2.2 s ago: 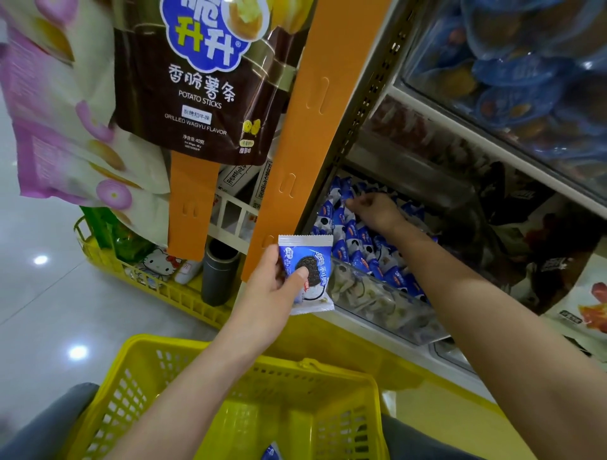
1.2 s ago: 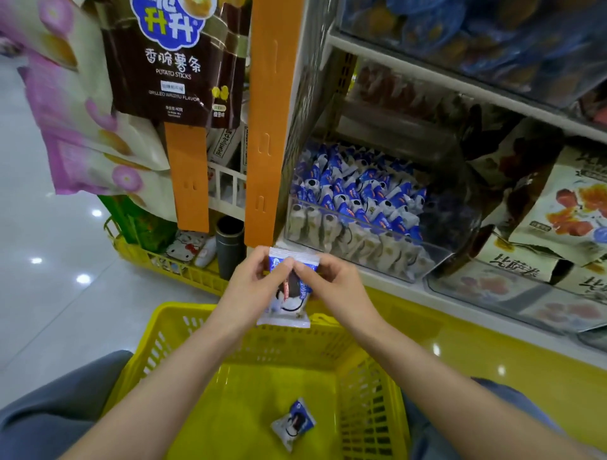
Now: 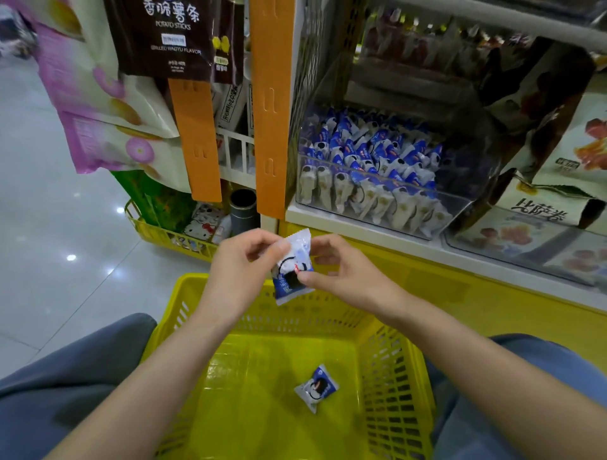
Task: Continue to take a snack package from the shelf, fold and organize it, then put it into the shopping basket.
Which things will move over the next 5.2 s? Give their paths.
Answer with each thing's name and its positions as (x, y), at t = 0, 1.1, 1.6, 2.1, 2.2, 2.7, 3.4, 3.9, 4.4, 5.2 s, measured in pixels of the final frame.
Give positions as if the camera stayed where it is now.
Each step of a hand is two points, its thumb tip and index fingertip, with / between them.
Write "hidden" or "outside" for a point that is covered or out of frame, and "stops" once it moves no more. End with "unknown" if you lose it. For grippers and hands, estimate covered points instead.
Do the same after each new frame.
blue and white Oreo snack packet: (292, 267) (299, 259) (292, 256) (291, 253) (286, 251) (295, 243) (315, 239) (337, 244) (397, 104) hidden
left hand: (285, 242)/(290, 248) (311, 252)/(303, 248) (299, 242)/(297, 245) (295, 241)/(285, 240) (292, 237)/(281, 237) (300, 231)/(293, 229) (317, 241)/(313, 226) (340, 239)/(347, 223) (354, 161)/(349, 166) (347, 162)/(340, 172)
right hand: (295, 274)/(300, 246) (309, 242)/(306, 234) (296, 258)/(292, 240) (301, 249)/(299, 247) (297, 252)/(293, 246) (316, 231)/(290, 244) (318, 243)/(319, 229) (340, 245)/(333, 236) (399, 99)/(399, 106) (347, 127)/(360, 133)

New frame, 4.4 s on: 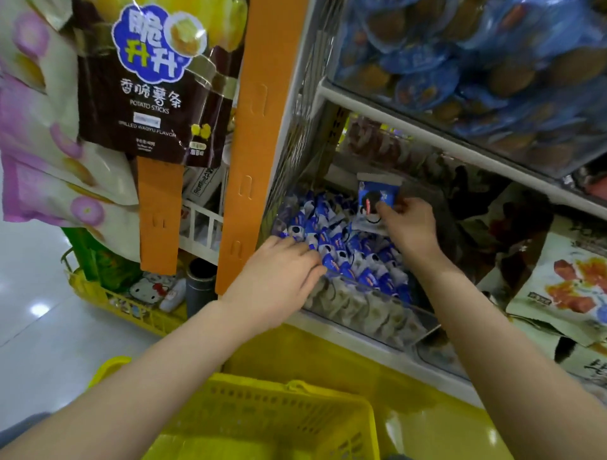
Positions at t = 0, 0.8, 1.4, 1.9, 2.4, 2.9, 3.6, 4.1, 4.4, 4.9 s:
blue and white Oreo snack packet: hidden hidden hidden hidden (364, 204) (308, 323) (270, 394) (287, 334) (270, 356) (264, 387)
left hand: (329, 262)/(323, 262) (321, 262)/(313, 268) (321, 264)/(316, 266) (321, 262)/(316, 268) (325, 261)/(324, 249) (305, 319)/(317, 309) (262, 346)/(274, 359) (267, 357)/(267, 354) (235, 323)/(240, 336) (265, 339)/(265, 352)
right hand: (378, 200)/(377, 206) (324, 212)/(337, 220) (352, 216)/(360, 225) (345, 218)/(356, 221) (383, 184)/(381, 184) (339, 286)/(328, 301) (273, 350)/(268, 362) (319, 319)/(317, 326) (278, 393)/(275, 365) (271, 361)/(272, 351)

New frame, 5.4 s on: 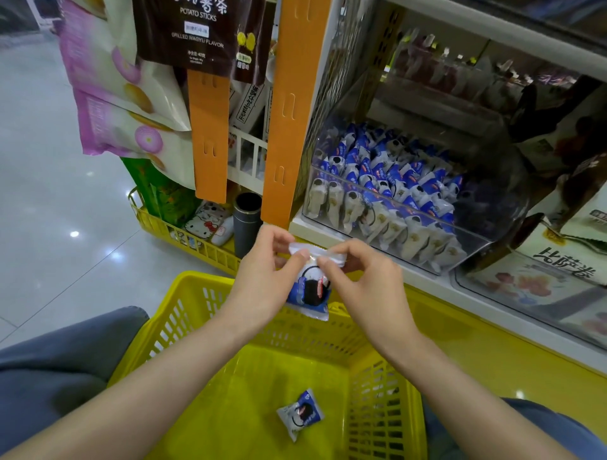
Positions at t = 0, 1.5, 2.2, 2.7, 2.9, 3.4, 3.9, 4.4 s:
blue and white Oreo snack packet: (312, 281) (308, 272) (299, 264) (319, 248) (316, 249) (332, 237) (415, 142) (407, 142)
left hand: (307, 249)/(301, 245) (314, 254)/(301, 235) (305, 254)/(286, 234) (314, 232)/(321, 232) (312, 234)/(315, 227) (326, 240)/(320, 242) (368, 157)/(376, 147) (367, 180)/(352, 199)
right hand: (319, 256)/(321, 259) (321, 253)/(310, 247) (319, 254)/(307, 249) (326, 245)/(320, 258) (327, 242)/(317, 255) (341, 229)/(327, 228) (421, 144)/(424, 138) (408, 145)/(422, 142)

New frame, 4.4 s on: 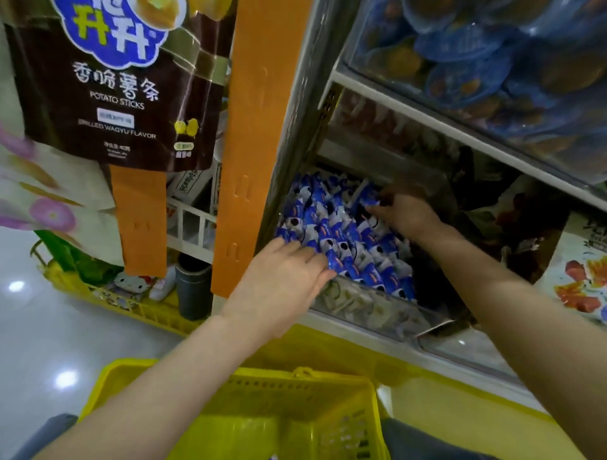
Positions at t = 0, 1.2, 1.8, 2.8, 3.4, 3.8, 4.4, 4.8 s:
blue and white Oreo snack packet: hidden hidden hidden hidden (379, 195) (337, 301) (287, 391) (301, 358)
left hand: (333, 267)/(317, 278) (332, 267)/(319, 274) (333, 266)/(320, 273) (332, 272)/(322, 276) (340, 248)/(345, 234) (339, 315)/(338, 298) (279, 342)/(274, 359) (297, 350)/(296, 357)
right hand: (365, 203)/(377, 197) (347, 208)/(359, 208) (356, 192)/(348, 206) (365, 223)/(364, 227) (392, 175)/(387, 166) (354, 265)/(349, 272) (285, 354)/(288, 367) (318, 325)/(317, 334)

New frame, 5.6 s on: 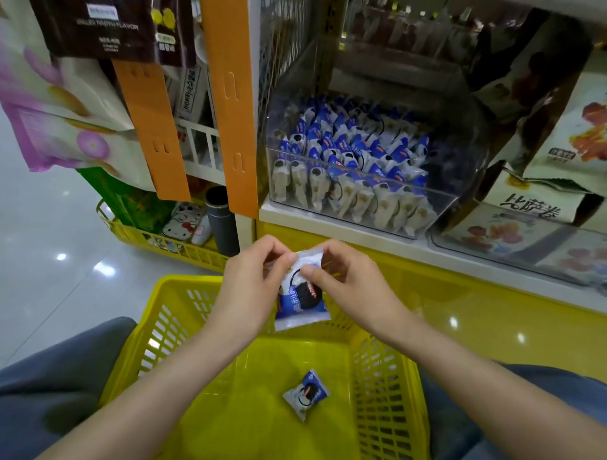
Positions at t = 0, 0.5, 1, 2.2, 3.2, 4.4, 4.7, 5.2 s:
blue and white Oreo snack packet: (301, 290) (310, 276) (302, 258) (277, 260) (290, 265) (295, 219) (313, 182) (403, 87)
left hand: (294, 251)/(295, 264) (300, 250)/(296, 241) (297, 247)/(303, 236) (281, 244)/(295, 251) (295, 238)/(298, 233) (296, 236)/(296, 224) (293, 195)/(297, 176) (339, 151)/(332, 158)
right hand: (299, 266)/(301, 260) (304, 255)/(307, 254) (297, 258)/(297, 233) (291, 261)/(285, 248) (298, 253)/(288, 265) (298, 224)/(293, 210) (312, 193)/(316, 170) (408, 85)/(415, 88)

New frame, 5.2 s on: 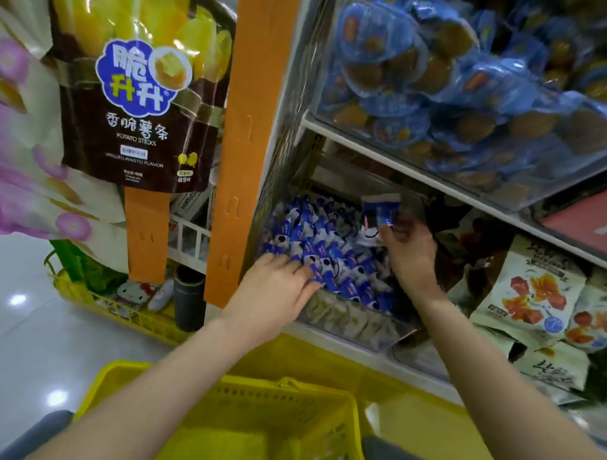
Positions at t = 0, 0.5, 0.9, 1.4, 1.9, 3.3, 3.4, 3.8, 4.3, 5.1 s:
blue and white Oreo snack packet: (378, 219) (348, 231) hidden hidden hidden hidden hidden hidden hidden hidden
blue and white Oreo snack packet: hidden hidden hidden hidden (363, 225) (241, 383) (251, 362) (252, 365) (256, 408) (254, 367)
left hand: (323, 278)/(313, 273) (316, 282)/(304, 289) (317, 282)/(307, 286) (316, 282)/(311, 287) (317, 283)/(309, 291) (242, 341)/(253, 344) (257, 347)/(256, 347) (229, 341)/(236, 345) (248, 360)/(255, 378) (246, 353)/(259, 345)
right hand: (383, 220)/(388, 221) (339, 234)/(348, 231) (355, 217)/(352, 222) (360, 242)/(363, 243) (374, 204)/(371, 207) (246, 350)/(248, 349) (264, 328)/(262, 336) (256, 390)/(263, 351) (254, 375)/(256, 372) (284, 367)/(278, 350)

